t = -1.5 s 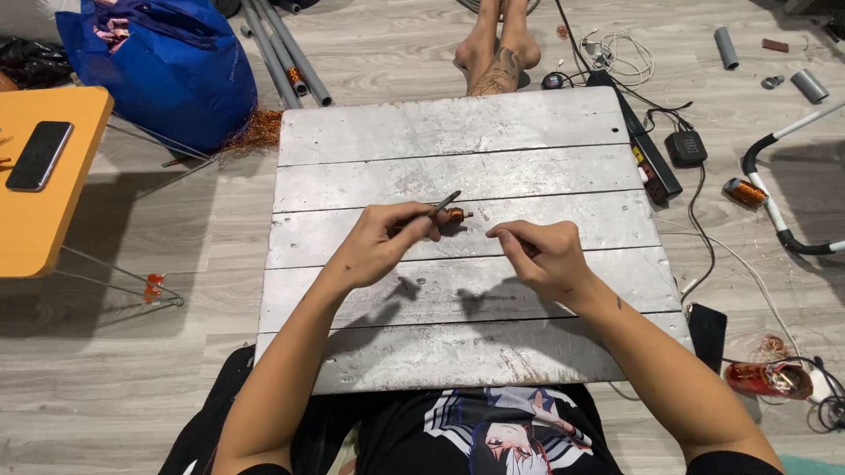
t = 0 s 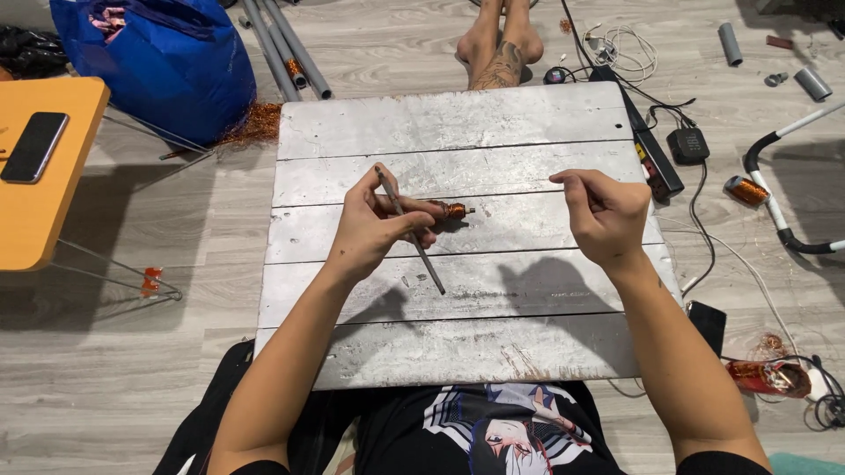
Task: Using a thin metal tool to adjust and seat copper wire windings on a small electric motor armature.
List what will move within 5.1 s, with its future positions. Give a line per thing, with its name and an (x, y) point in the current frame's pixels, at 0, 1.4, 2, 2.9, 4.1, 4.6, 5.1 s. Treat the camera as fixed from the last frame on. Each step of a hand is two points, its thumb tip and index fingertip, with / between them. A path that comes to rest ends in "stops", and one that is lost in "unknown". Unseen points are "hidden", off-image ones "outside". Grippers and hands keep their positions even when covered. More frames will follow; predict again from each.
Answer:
thin grey metal rod tool: (411, 230) (413, 221) (397, 229) (369, 206) (350, 220) (389, 244) hidden
left hand: (427, 218)/(397, 195) (417, 207)/(402, 179) (415, 207)/(423, 168) (371, 172)/(375, 154) (346, 163)/(355, 142) (434, 211)/(440, 191) (499, 234)/(502, 244)
right hand: (570, 174)/(556, 179) (625, 146)/(607, 144) (626, 141)/(609, 141) (640, 133)/(627, 133) (696, 111)/(675, 117) (612, 149)/(610, 146) (593, 203)/(592, 198)

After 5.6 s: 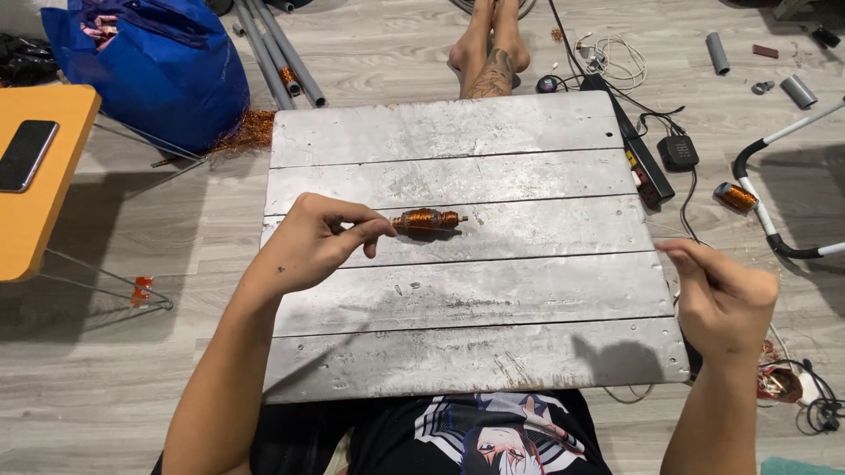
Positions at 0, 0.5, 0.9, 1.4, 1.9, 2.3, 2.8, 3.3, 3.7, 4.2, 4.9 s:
thin grey metal rod tool: hidden hidden hidden (420, 239) (433, 222) (454, 246) (436, 205) (445, 211) (450, 217) (444, 220) (457, 225)
left hand: (385, 229)/(394, 232) (419, 261)/(418, 268) (443, 243)/(449, 255) (397, 196)/(410, 172) (425, 224)/(442, 197) (436, 246)/(437, 239) (439, 231)/(448, 215) (460, 232)/(462, 241) (454, 235)/(453, 254) (442, 226)/(465, 223) (460, 230)/(471, 224)
right hand: (675, 250)/(668, 241) (598, 356)/(614, 262) (462, 250)/(463, 243) (448, 252)/(443, 247) (466, 243)/(466, 243) (479, 234)/(476, 233) (483, 216)/(490, 212) (474, 228)/(475, 228) (480, 228)/(481, 229) (494, 218)/(495, 218) (485, 225)/(479, 233)

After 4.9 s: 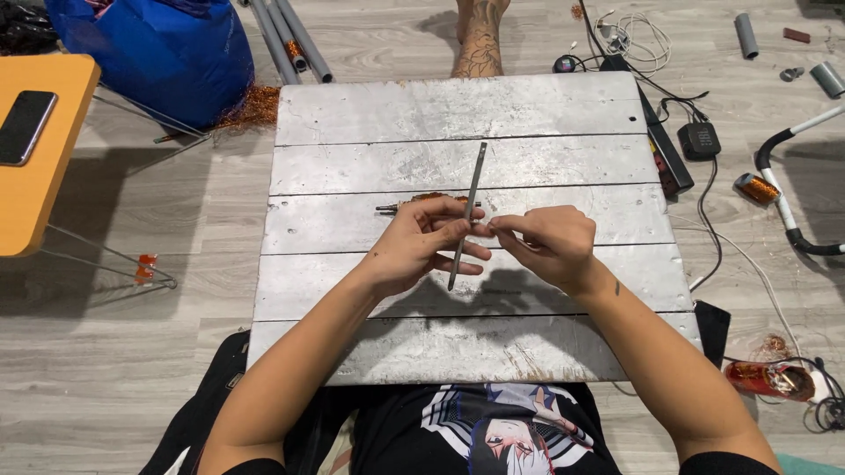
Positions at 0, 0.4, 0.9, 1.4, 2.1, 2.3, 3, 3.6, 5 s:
thin grey metal rod tool: (467, 216) (465, 218) (466, 220) (469, 237) (492, 241) (492, 242) (492, 238) (488, 237) (467, 218)
left hand: (471, 222)/(482, 216) (468, 221)/(475, 215) (469, 225)/(475, 219) (470, 239)/(475, 226) (495, 247)/(489, 234) (495, 247)/(486, 237) (493, 239)/(484, 233) (493, 241)/(482, 232) (474, 219)/(472, 210)
right hand: (497, 217)/(491, 225) (491, 224)/(491, 229) (492, 223)/(486, 221) (492, 223)/(490, 220) (496, 220)/(490, 222) (500, 219)/(492, 219) (505, 209)/(507, 205) (499, 211)/(496, 207) (470, 256)/(459, 258)

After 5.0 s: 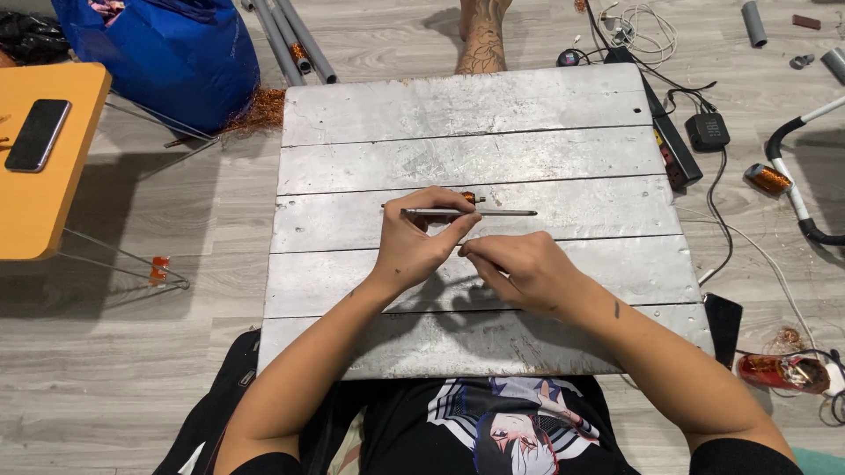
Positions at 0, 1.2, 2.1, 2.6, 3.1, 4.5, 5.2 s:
thin grey metal rod tool: (470, 212) (485, 255) (460, 211) (466, 235) (485, 280) (474, 269) (461, 231)
left hand: (478, 212)/(476, 204) (487, 264)/(494, 255) (467, 220)/(467, 210) (467, 242)/(471, 231) (488, 287)/(491, 285) (483, 276)/(477, 274) (462, 235)/(463, 230)
right hand: (474, 249)/(464, 252) (515, 204)/(510, 203) (463, 283)/(465, 286) (525, 251)/(510, 269) (506, 192)/(491, 198) (455, 240)/(445, 233) (524, 246)/(494, 248)

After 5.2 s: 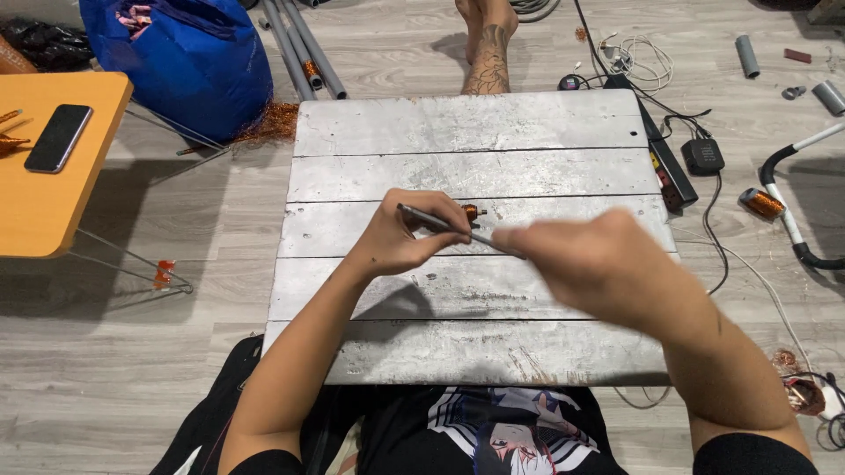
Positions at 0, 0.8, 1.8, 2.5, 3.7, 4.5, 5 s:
thin grey metal rod tool: (465, 234) (466, 243) (468, 245) (452, 209) (457, 203) (463, 210) (483, 241)
left hand: (466, 238)/(467, 233) (474, 244)/(469, 250) (472, 253)/(474, 244) (457, 216)/(454, 203) (466, 215)/(454, 188) (468, 216)/(460, 201) (488, 248)/(488, 240)
right hand: (526, 247)/(497, 248) (442, 293)/(436, 301) (529, 168)/(517, 172) (514, 208)/(500, 152) (491, 215)/(487, 214) (484, 214)/(484, 196) (503, 217)/(498, 215)

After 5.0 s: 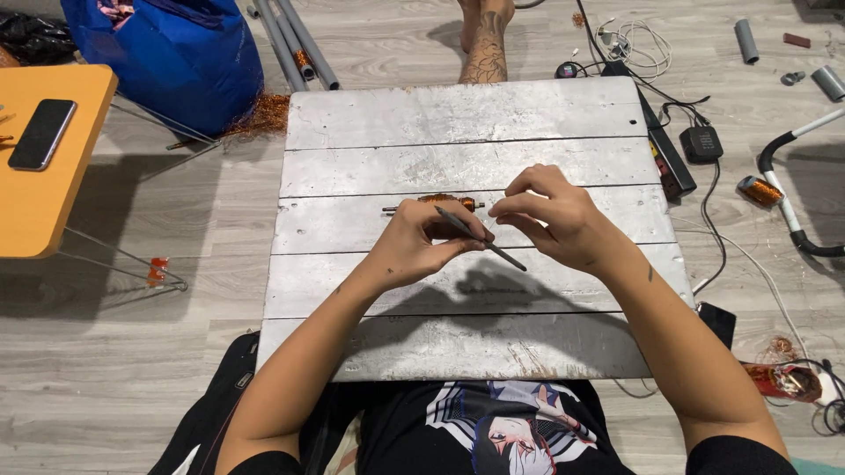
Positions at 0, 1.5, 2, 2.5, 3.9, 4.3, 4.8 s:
thin grey metal rod tool: (481, 239) (483, 230) (476, 220) (485, 244) (468, 202) stops
left hand: (485, 246)/(486, 238) (473, 233)/(466, 226) (468, 221)/(471, 217) (476, 241)/(472, 240) (466, 200)/(469, 194) (469, 205)/(470, 206) (468, 210)/(471, 200)
right hand: (501, 213)/(495, 212) (476, 234)/(466, 238) (501, 228)/(480, 229) (482, 224)/(463, 226) (481, 210)/(481, 196) (480, 210)/(474, 204) (488, 207)/(482, 203)

